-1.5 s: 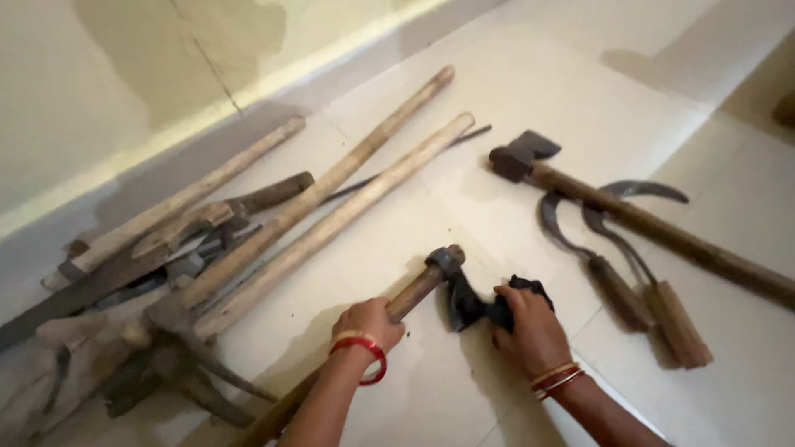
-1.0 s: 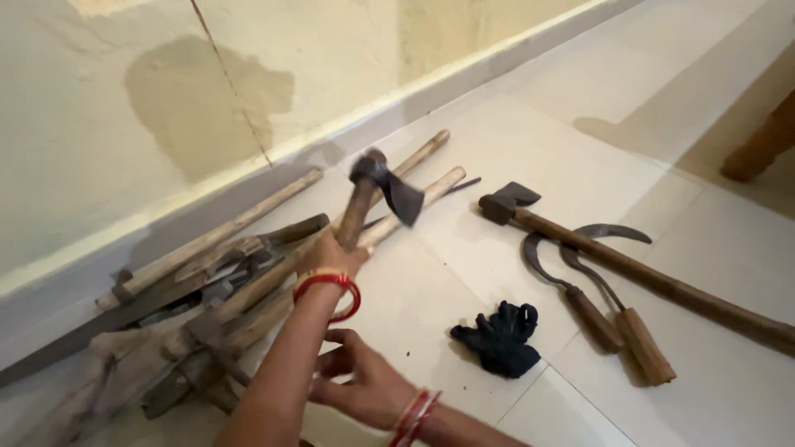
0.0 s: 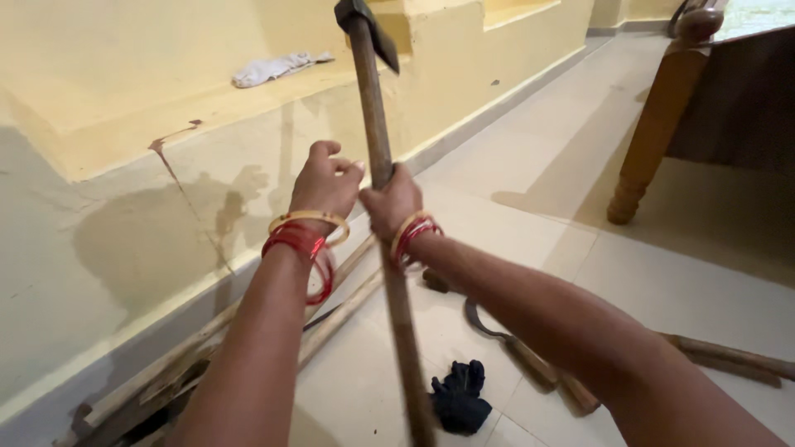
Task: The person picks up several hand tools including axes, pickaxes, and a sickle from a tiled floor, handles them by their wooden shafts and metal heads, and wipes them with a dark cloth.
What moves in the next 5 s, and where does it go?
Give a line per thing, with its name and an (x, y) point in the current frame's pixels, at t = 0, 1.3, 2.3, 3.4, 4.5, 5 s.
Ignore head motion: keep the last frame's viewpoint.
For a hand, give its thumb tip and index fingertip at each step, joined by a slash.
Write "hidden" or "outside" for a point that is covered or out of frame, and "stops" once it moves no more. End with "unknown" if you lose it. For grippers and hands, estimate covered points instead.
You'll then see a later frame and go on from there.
axe with dark blade and wooden handle: (389, 230) (571, 309) (411, 301) stops
dark cloth: (458, 400) (458, 400) (458, 400) (458, 400) (413, 387) (396, 369)
pickaxe with long wooden handle: (348, 263) (348, 263) (348, 263) (272, 307) (322, 333) (334, 338)
left hand: (359, 166)/(335, 148) (442, 331)/(440, 326) (309, 390)/(305, 385) (237, 412)/(225, 396) (329, 427)/(312, 415) (349, 435)/(337, 422)
right hand: (361, 188)/(379, 179) (572, 326)/(558, 303) (324, 398)/(326, 390) (445, 412)/(428, 372) (409, 391)/(408, 382) (382, 346)/(381, 355)

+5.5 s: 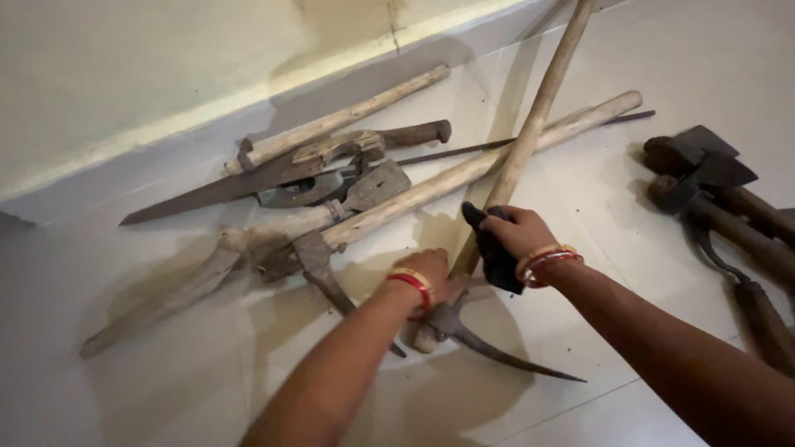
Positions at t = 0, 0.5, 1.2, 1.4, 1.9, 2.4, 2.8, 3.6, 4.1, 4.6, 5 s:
dark cloth: (494, 255) (483, 242) (460, 237) (460, 237) (463, 238) (463, 239) (507, 224) (544, 274) (598, 289) (568, 312) (557, 310)
left hand: (464, 283)/(439, 273) (382, 314)/(368, 318) (337, 252)/(332, 237) (331, 250)/(328, 244) (322, 230)/(313, 231) (307, 228)/(316, 224) (307, 224)/(313, 219) (338, 171)/(329, 196) (297, 182)/(298, 175) (279, 199)/(279, 192) (277, 207)/(274, 198)
right hand: (484, 221)/(481, 225) (462, 222)/(472, 220) (445, 234)/(456, 221) (444, 233)/(456, 222) (445, 231)/(457, 223) (449, 225)/(458, 224) (517, 187)/(499, 191) (530, 216)/(527, 217) (569, 218)/(583, 211) (496, 244)/(497, 232) (475, 236)/(486, 233)

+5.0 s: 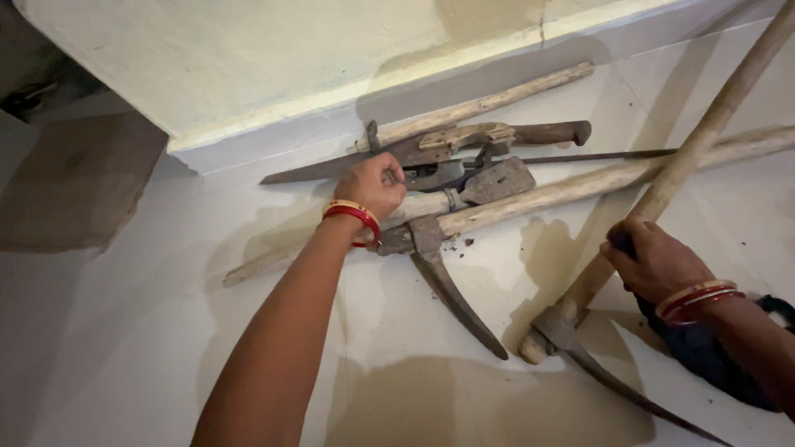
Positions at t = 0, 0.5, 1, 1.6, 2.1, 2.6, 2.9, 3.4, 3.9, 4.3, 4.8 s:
dark cloth: (708, 354) (689, 331) (723, 352) (750, 335) (753, 338) (758, 341) (733, 349) (740, 348) (743, 350) (761, 342) (755, 347)
pickaxe with long wooden handle: (648, 209) (648, 209) (662, 197) (647, 203) (647, 208) (645, 207) (646, 203) (652, 198) (650, 204) (656, 200) (650, 209)
left hand: (400, 189)/(397, 180) (457, 217)/(472, 201) (587, 281)/(568, 278) (563, 271)/(555, 278) (561, 271)/(553, 277) (565, 266)/(556, 276) (568, 264)/(557, 277) (567, 262)/(556, 274) (564, 263)/(553, 275) stops
right hand: (608, 248)/(619, 247) (604, 232)/(613, 222) (630, 247)/(616, 228) (617, 242)/(609, 223) (614, 245)/(611, 232) (616, 244)/(614, 235) (575, 310)/(575, 291) (578, 312)/(577, 293) (582, 312)/(575, 291) (612, 255)/(611, 243) (596, 283)/(589, 269)

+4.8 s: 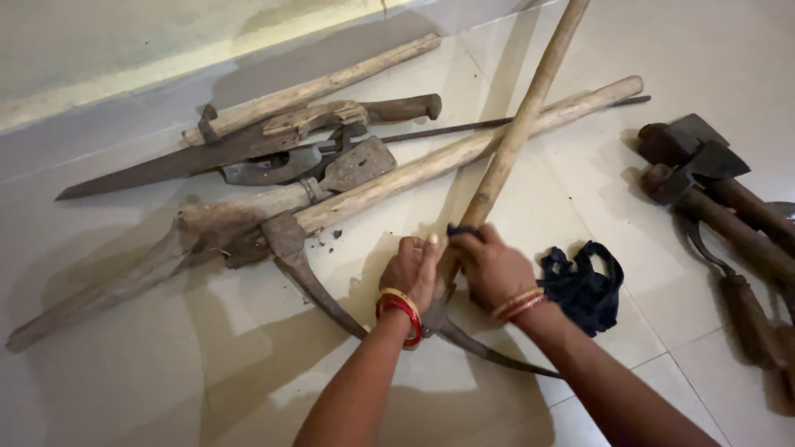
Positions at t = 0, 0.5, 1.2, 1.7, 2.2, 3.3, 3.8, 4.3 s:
pickaxe with long wooden handle: (494, 181) (491, 182) (485, 185) (483, 196) stops
left hand: (435, 237)/(424, 247) (418, 246)/(433, 263) (436, 263)/(436, 266) stops
right hand: (460, 255)/(454, 243) (431, 309)/(418, 287) (459, 334)/(451, 320) (488, 352)/(479, 344) (485, 353)/(473, 345) (450, 331)/(443, 319) stops

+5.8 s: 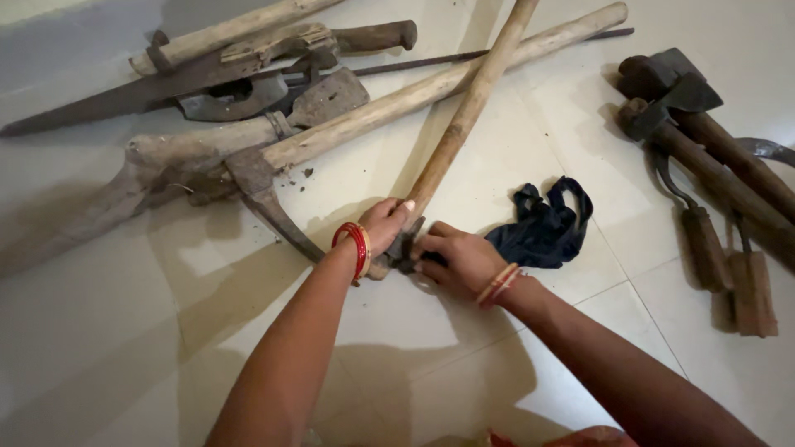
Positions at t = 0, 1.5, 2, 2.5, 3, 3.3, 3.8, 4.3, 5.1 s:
dark cloth: (543, 230) (581, 237) (552, 233) (548, 228) (550, 231) (554, 237) (545, 231) stops
pickaxe with long wooden handle: (456, 134) (383, 12) (366, 14) (419, 41) (409, 45) (415, 44) (443, 50) (430, 49) (426, 52)
left hand: (410, 205)/(409, 213) (433, 120)/(420, 120) (422, 119)/(403, 110) (459, 46)/(443, 54) (447, 49)/(434, 56) (448, 53)/(437, 62) (474, 74)/(459, 77) (463, 67)/(449, 65) (461, 57)/(444, 58)
right hand: (428, 271)/(421, 260) (630, 197)/(638, 185) (551, 190)/(541, 184) (438, 195)/(425, 182) (445, 196)/(441, 188) (462, 274)/(448, 260) (420, 194)/(412, 186) (429, 205)/(422, 196) (432, 195)/(425, 185)

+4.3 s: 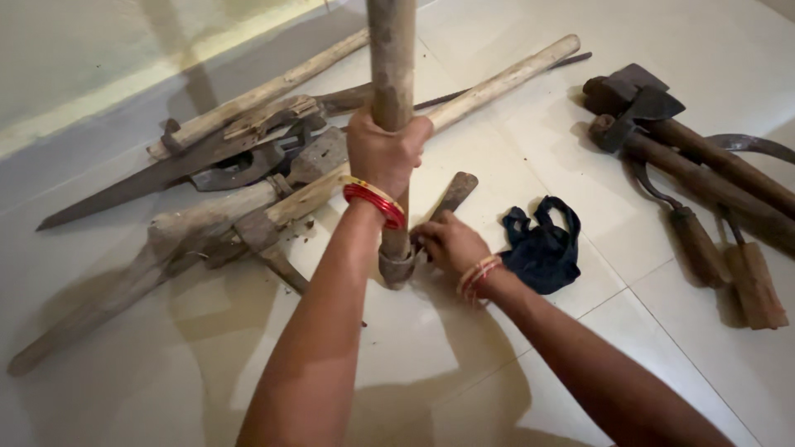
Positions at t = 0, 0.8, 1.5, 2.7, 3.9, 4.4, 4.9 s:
dark cloth: (540, 248) (537, 250) (537, 249) (545, 238) (546, 230) (543, 232) (535, 242)
right hand: (426, 240)/(418, 233) (427, 231)/(420, 223) (434, 220)/(428, 215) (451, 202)/(445, 200) (451, 189)/(448, 189) (449, 207)/(443, 202) (440, 218)/(435, 214)

